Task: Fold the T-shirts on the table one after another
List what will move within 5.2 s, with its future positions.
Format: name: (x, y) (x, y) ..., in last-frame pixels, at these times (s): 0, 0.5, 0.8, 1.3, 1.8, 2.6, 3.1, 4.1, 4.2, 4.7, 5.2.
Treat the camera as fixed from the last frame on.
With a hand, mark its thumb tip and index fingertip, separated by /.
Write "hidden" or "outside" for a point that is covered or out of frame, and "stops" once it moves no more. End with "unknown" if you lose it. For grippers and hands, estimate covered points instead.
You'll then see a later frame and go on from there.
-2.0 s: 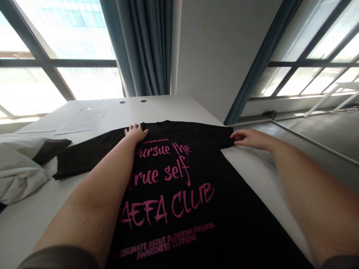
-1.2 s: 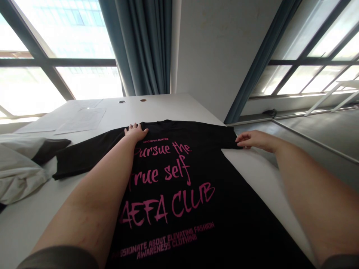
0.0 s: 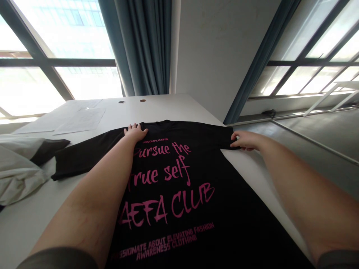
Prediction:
black T-shirt with pink lettering: (168, 183) (168, 183) (168, 184) (168, 183) (167, 184) (162, 188) stops
left hand: (148, 128)/(139, 125) (148, 128)/(140, 124) (148, 128)/(139, 124) (148, 128)/(139, 124) (145, 126)/(141, 124) (138, 130)/(133, 125) (96, 148)/(93, 142) (106, 136)/(105, 135) (120, 139)/(116, 135) (126, 129)/(113, 127) (123, 126)/(110, 125)
right hand: (226, 146)/(231, 142) (228, 145)/(236, 146) (227, 141)/(229, 140) (211, 140)/(211, 133) (171, 133)/(173, 127) (170, 125)/(173, 120) stops

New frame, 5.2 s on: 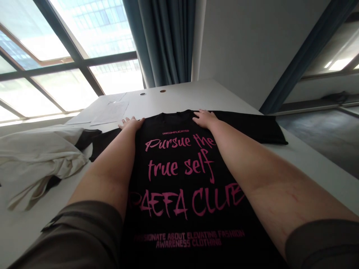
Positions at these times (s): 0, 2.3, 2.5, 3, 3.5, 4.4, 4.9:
left hand: (144, 117)/(133, 117) (104, 134)/(90, 130) (111, 143)/(106, 139) (102, 131)/(103, 127) (140, 139)/(140, 120) (144, 132)/(138, 129) (159, 124)/(149, 120)

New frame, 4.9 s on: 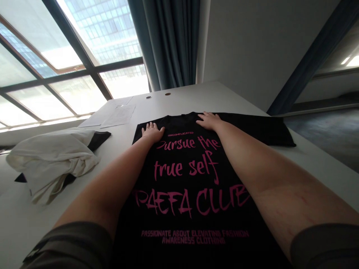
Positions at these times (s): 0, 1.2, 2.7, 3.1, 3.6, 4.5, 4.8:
left hand: (164, 126)/(155, 123) (168, 133)/(166, 128) (152, 167)/(155, 151) stops
right hand: (196, 121)/(198, 115) (196, 121)/(198, 115) (255, 135)/(251, 127) (262, 133)/(260, 126) (278, 131)/(289, 132) (266, 121)/(265, 109) (253, 131)/(252, 122)

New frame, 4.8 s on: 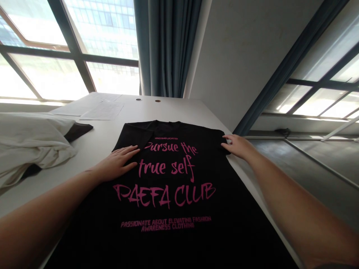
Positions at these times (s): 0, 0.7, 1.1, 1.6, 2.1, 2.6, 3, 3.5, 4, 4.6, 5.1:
right hand: (222, 143)/(222, 137) (220, 137)/(218, 136) (207, 152)/(200, 148) (205, 155)/(197, 148) (197, 152)/(193, 144) (188, 137)/(190, 134) (191, 132)/(189, 133) (218, 161)/(214, 157) (214, 161)/(219, 155) (215, 162)/(217, 155) (217, 160)/(213, 155)

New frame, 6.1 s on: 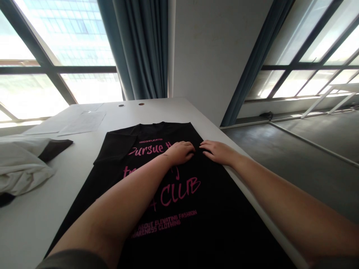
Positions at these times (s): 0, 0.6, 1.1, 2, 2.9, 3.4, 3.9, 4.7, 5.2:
black T-shirt with pink lettering: (154, 182) (154, 183) (153, 183) (153, 184) (152, 202) (149, 214) (153, 196) (153, 193) (150, 191)
left hand: (193, 155)/(196, 153) (185, 144)/(179, 136) (142, 131)/(140, 128) (131, 153)/(129, 143) (62, 251)/(60, 228) (50, 268)/(62, 225) unknown
right hand: (203, 152)/(198, 149) (201, 150)/(197, 143) (198, 152)/(194, 143) (198, 152)/(194, 143) (235, 214)/(232, 194) (254, 216)/(251, 205) (262, 246)/(249, 225) (93, 159)/(100, 149) (99, 151)/(105, 143)

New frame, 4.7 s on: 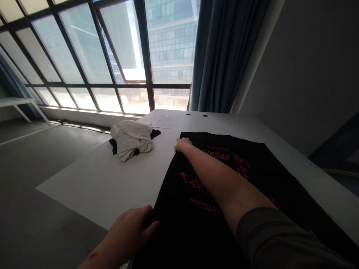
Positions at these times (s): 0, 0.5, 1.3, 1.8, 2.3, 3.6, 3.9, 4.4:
black T-shirt with pink lettering: (223, 188) (221, 185) (246, 195) (240, 196) (241, 194) (252, 199) (249, 199) (253, 202)
left hand: (157, 222)/(152, 223) (144, 250)/(145, 245) outside (205, 228)/(209, 206) (198, 243)/(210, 214) outside outside outside
right hand: (175, 146)/(179, 141) (176, 142)/(179, 138) (217, 140)/(215, 139) (218, 146)/(218, 143) (219, 145)/(220, 141) (293, 178)/(282, 166) (291, 178)/(281, 167) (289, 178)/(279, 161)

